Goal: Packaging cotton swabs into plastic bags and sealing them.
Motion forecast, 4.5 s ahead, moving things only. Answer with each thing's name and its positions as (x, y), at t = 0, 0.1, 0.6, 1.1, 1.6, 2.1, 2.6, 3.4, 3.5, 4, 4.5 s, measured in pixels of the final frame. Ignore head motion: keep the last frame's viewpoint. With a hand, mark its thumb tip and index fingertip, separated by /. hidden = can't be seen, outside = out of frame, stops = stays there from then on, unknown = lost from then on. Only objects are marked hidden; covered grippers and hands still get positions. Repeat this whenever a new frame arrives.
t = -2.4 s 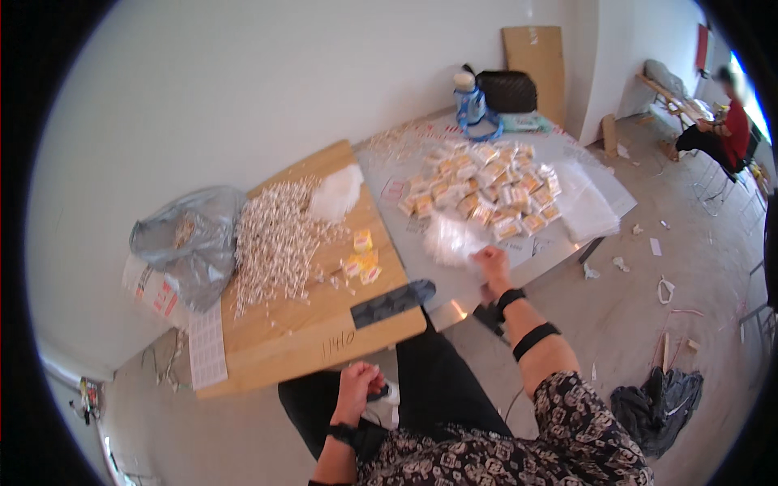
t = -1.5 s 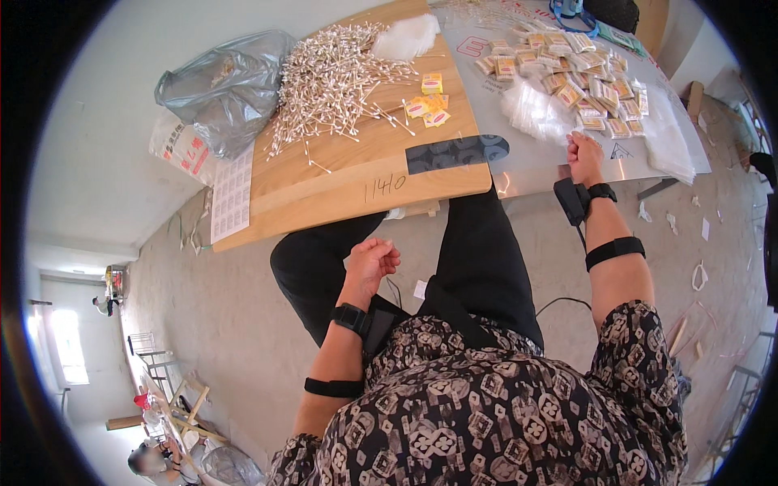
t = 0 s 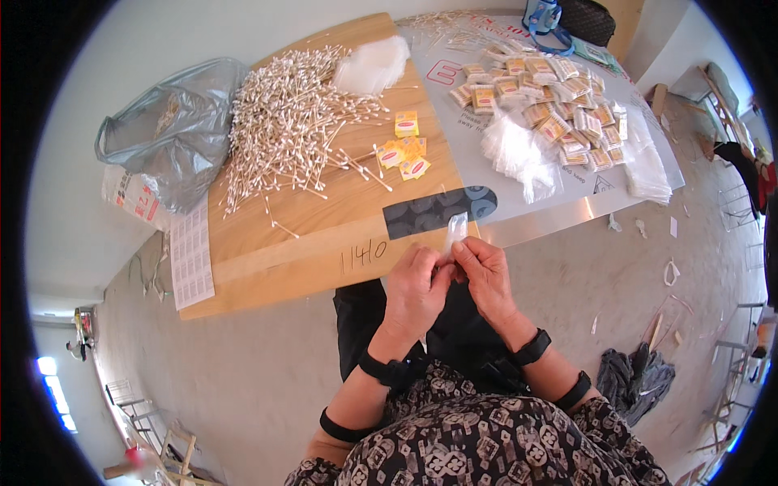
small clear plastic bag: (456, 234) (452, 242) (460, 244) (466, 239) (476, 247) (473, 263) (472, 256) (512, 191) (509, 191) (498, 199) (474, 199)
left hand: (453, 272)/(444, 262) (449, 263)/(436, 259) (447, 254)/(448, 258) (454, 254)/(454, 260) (471, 250)/(464, 258) (463, 249)/(462, 259) (462, 252)/(460, 260) (498, 182)/(499, 178) (492, 182)/(495, 176) (470, 188)/(473, 183) (445, 188)/(444, 188)
right hand: (453, 245)/(452, 265) (452, 247)/(446, 265) (456, 249)/(454, 259) (467, 249)/(462, 257) (474, 255)/(471, 265) (477, 255)/(478, 267) (477, 259)/(477, 266) (515, 202)/(505, 208) (509, 203)/(501, 209) (489, 213)/(483, 222) (453, 230)/(460, 233)

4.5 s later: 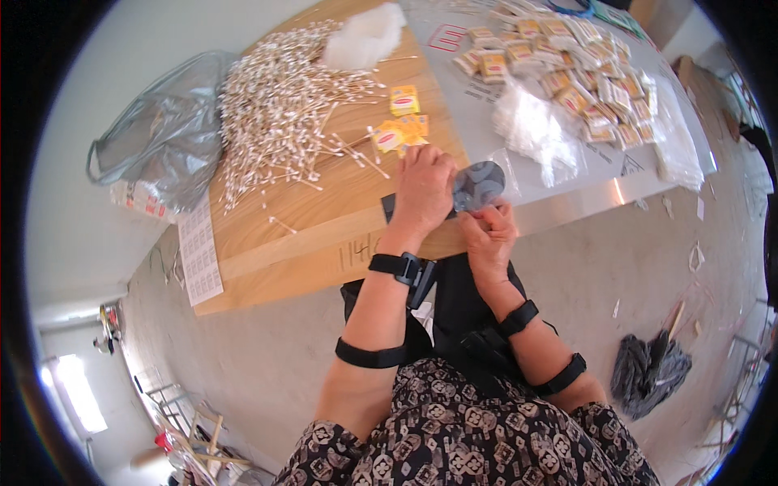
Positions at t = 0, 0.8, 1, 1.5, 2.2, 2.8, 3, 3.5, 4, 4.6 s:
bunch of cotton swabs: hidden hidden hidden (346, 219) (356, 213) (350, 222) (353, 223) (369, 227) stops
left hand: (453, 171)/(452, 170) (332, 234)/(319, 215) (326, 219)/(310, 205) (327, 195)/(320, 182) (340, 215)/(340, 209) (330, 235)/(330, 219) (336, 232)/(334, 222) (360, 234)/(358, 230) (361, 235)/(358, 229) (363, 235)/(356, 222)
right hand: (463, 217)/(471, 220) (404, 167)/(414, 157) (402, 172)/(407, 166) (374, 219)/(376, 217) (383, 222)/(374, 212) (380, 222)/(376, 209) (379, 223)/(376, 214) (365, 177)/(375, 171) (385, 194)/(389, 192) (382, 159)/(411, 149)

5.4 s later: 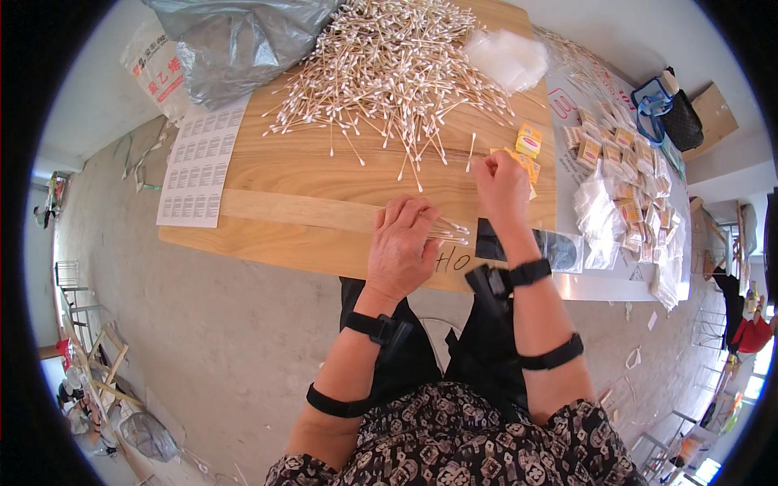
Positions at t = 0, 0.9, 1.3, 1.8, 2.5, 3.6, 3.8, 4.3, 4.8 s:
bunch of cotton swabs: (445, 234) (443, 232) (446, 228) (447, 231) (448, 222) (444, 229) (448, 220) (458, 228) (466, 233)
left hand: (435, 242)/(438, 213) (432, 240)/(430, 210) (439, 240)/(436, 204) (438, 243)/(436, 211) (441, 238)/(436, 200) (445, 247)/(442, 210) (456, 253)/(444, 201) (436, 227)/(419, 192) (427, 202)/(430, 180)
right hand: (467, 170)/(475, 177) (440, 192)/(450, 191) (437, 172)/(448, 175) (436, 177)/(438, 180) (427, 161)/(437, 162) (473, 171)/(477, 171) (490, 241)/(491, 241) (506, 232)/(498, 208) (514, 214)/(494, 193)

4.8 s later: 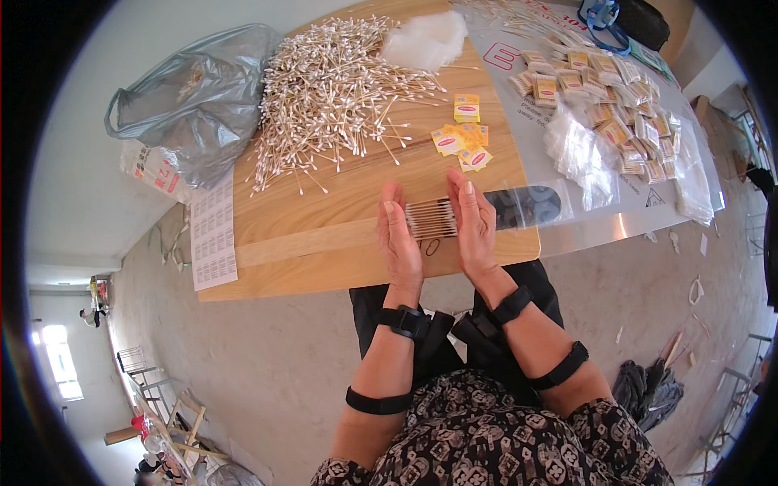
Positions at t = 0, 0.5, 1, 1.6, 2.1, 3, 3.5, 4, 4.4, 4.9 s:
bunch of cotton swabs: (430, 219) (449, 218) (443, 218) (445, 218) (448, 218) (451, 220) (474, 214) (501, 208) (513, 207) (511, 209)
left hand: (384, 204)/(391, 183) (459, 252)/(440, 206) (446, 246)/(420, 203) (366, 207)/(376, 182) (417, 210)/(402, 176) (463, 257)/(440, 208) (485, 254)/(464, 203) (512, 246)/(496, 198) (511, 240)/(482, 194) unknown
right hand: (469, 184)/(452, 172) (468, 235)/(462, 206) (452, 265)/(459, 207) (483, 213)/(497, 172) (473, 204)/(477, 173) (461, 253)/(459, 211) (517, 215)/(528, 214) (520, 211)/(525, 216) (566, 207)/(565, 212) (540, 196)/(531, 198)

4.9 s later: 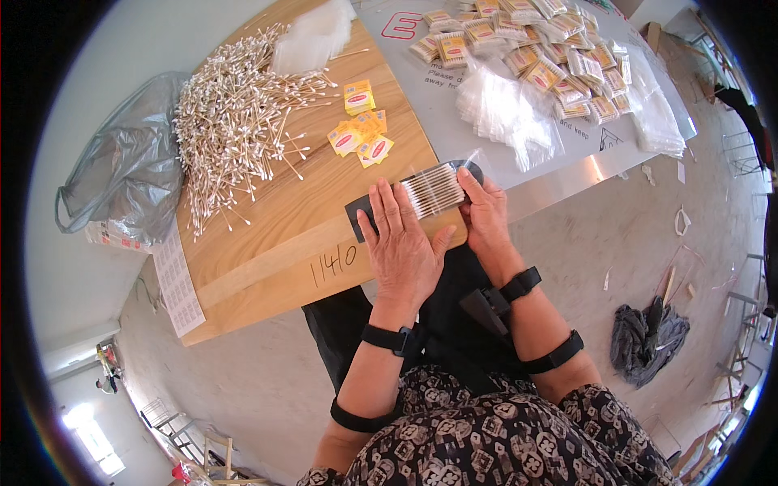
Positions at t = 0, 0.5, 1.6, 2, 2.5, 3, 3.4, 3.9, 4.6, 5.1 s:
bunch of cotton swabs: hidden hidden (308, 208) (313, 207) (315, 216) (335, 227) (331, 239) (330, 230) (337, 233) (335, 238)
right hand: (462, 169)/(453, 173) (478, 172)/(469, 180) (336, 220)/(339, 194) (329, 214)/(332, 195) (339, 211)/(343, 207) (363, 225)/(359, 219) (360, 236)/(360, 231) (356, 225)/(358, 223) (360, 228)/(354, 221) (372, 239)/(372, 236)

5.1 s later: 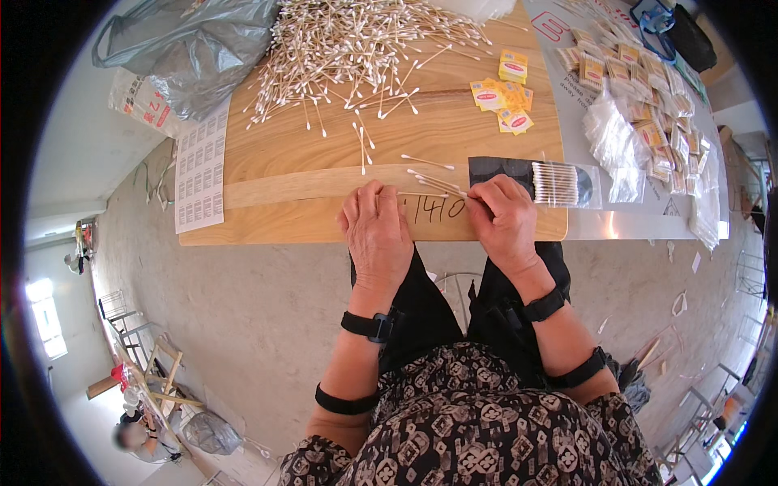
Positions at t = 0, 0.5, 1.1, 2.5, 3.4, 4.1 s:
left hand: (402, 211)/(394, 184) (422, 199)/(416, 172) (389, 184)/(380, 170) (379, 166)/(378, 162) (398, 136)/(384, 141) (403, 98)/(394, 100)
right hand: (474, 201)/(478, 199) (472, 196)/(476, 193) (454, 201)/(462, 179) (460, 195)/(465, 183) stops

